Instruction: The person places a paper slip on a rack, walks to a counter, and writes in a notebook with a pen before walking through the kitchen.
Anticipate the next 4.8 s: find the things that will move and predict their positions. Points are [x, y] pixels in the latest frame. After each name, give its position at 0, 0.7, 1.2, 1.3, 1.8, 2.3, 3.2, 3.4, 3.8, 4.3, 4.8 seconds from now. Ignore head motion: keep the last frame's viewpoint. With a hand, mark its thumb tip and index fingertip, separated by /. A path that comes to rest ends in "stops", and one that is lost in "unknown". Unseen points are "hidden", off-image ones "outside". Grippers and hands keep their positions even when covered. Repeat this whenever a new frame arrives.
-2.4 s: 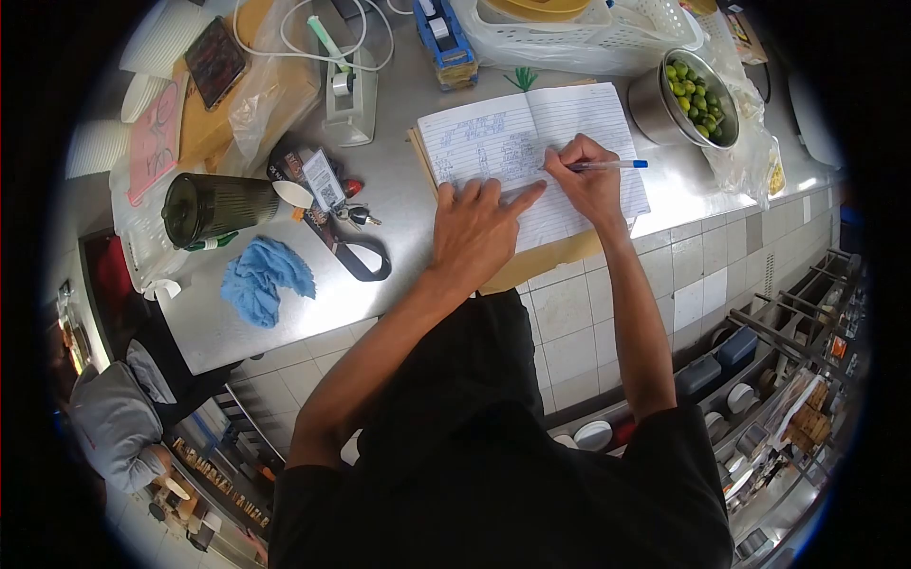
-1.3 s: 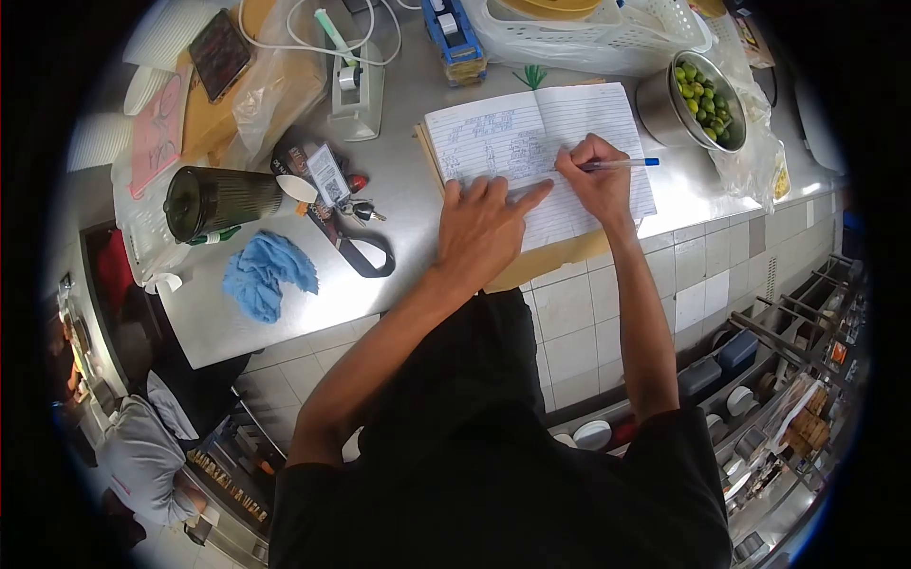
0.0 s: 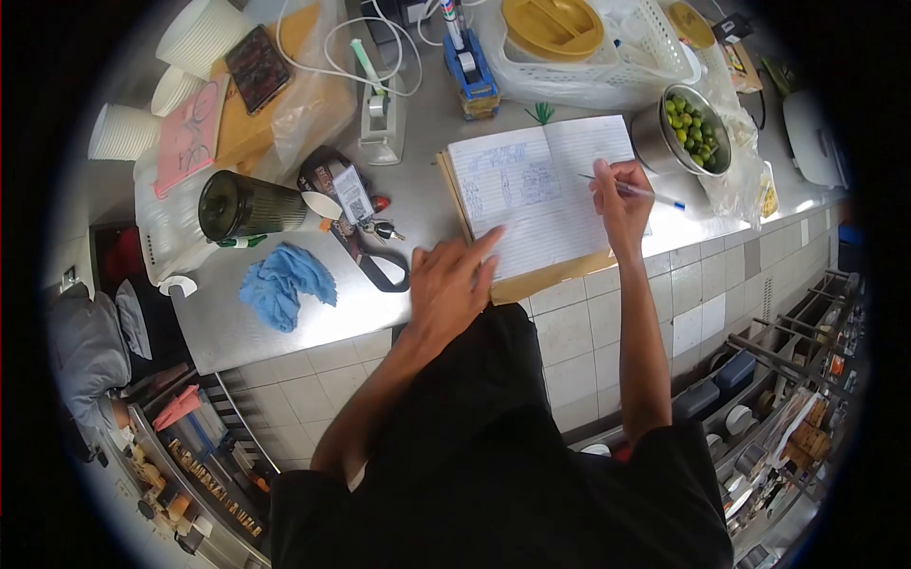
clear ballpoint pen with blue end: [633, 189] [551, 292] [501, 313] [503, 315] [473, 344] [513, 274] [533, 213] [583, 278] [621, 311] [656, 323] [615, 325]
blue pen cap: hidden [450, 305] [437, 316] [438, 322] [429, 329] [468, 284] [507, 237] [542, 297] [580, 326] [621, 312] [571, 335]
left hand: [487, 262]/[499, 230] [471, 312]/[468, 287] [458, 321]/[454, 316] [460, 324]/[456, 321] [459, 304]/[438, 326] [490, 281]/[469, 288] [501, 255]/[499, 242] [527, 304]/[527, 294] [562, 327]/[560, 298] [562, 273]/[547, 230] [565, 348]/[556, 341]
right hand: [600, 163]/[603, 183] [526, 269]/[520, 304] [509, 300]/[503, 293] [563, 283]/[534, 265] [461, 322]/[464, 296] [613, 286]/[589, 268] [565, 333]/[564, 334] [583, 327]/[578, 319] [601, 320]/[595, 312] [636, 317]/[639, 315] [573, 317]/[578, 328]

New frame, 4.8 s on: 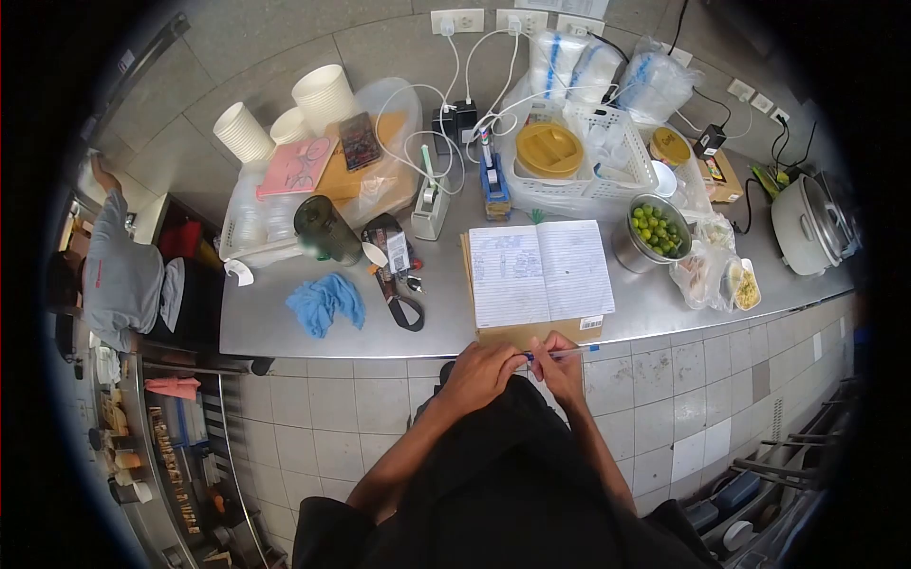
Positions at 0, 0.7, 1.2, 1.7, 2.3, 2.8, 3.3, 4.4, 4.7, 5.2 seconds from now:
clear ballpoint pen with blue end: [564, 351] [565, 351] [564, 276] [563, 274] [560, 276] [563, 274] [514, 274] [563, 275] stops
blue pen cap: [528, 356] [428, 327] [395, 319] [332, 316] stops
left hand: [522, 361]/[516, 358] [422, 333]/[424, 330] [405, 314]/[400, 313] [339, 306]/[333, 315] stops
right hand: [531, 342]/[536, 354] [547, 333]/[541, 357] [535, 266]/[532, 268] [527, 264]/[539, 275] [529, 268]/[540, 278] [532, 263]/[544, 276] [495, 263]/[500, 256] [536, 262]/[546, 274] stops

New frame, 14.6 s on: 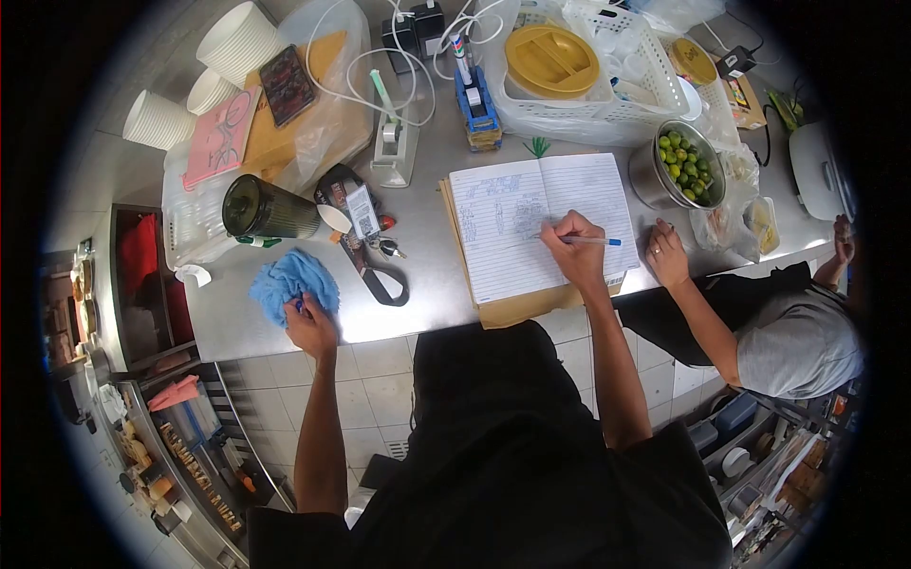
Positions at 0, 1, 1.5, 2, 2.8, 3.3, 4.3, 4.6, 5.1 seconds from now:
clear ballpoint pen with blue end: [576, 239] [583, 238] [618, 237] [569, 277] [560, 242] hidden hidden hidden hidden
blue pen cap: [299, 304] [299, 304] [459, 249] [480, 276] hidden hidden hidden hidden hidden
left hand: [306, 295]/[300, 302] [305, 294]/[299, 303] [448, 260]/[456, 237] [498, 285]/[501, 269] [528, 225]/[526, 226] unknown
right hand: [542, 227]/[558, 241] [548, 226]/[563, 239] [579, 205]/[594, 236] [507, 255]/[525, 275] [645, 341]/[654, 306] unknown

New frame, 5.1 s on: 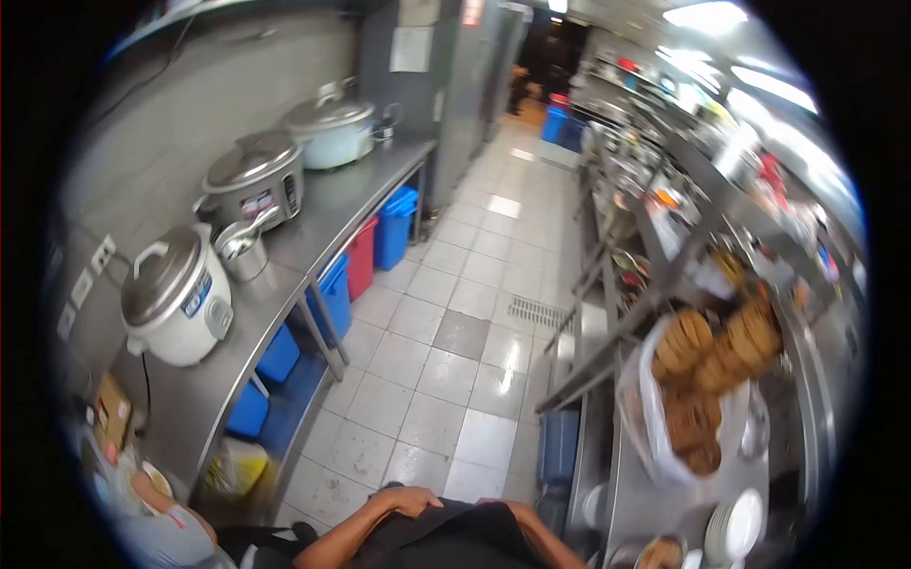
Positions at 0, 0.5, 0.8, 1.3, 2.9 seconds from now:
left hand: [436, 519]/[441, 517] [455, 351]/[463, 357] [468, 280]/[474, 290] [506, 204]/[503, 209] [527, 105]/[527, 106]
right hand: [474, 525]/[471, 521] [489, 359]/[483, 362] [493, 285]/[489, 295] [528, 221]/[523, 230] [557, 152]/[560, 157]

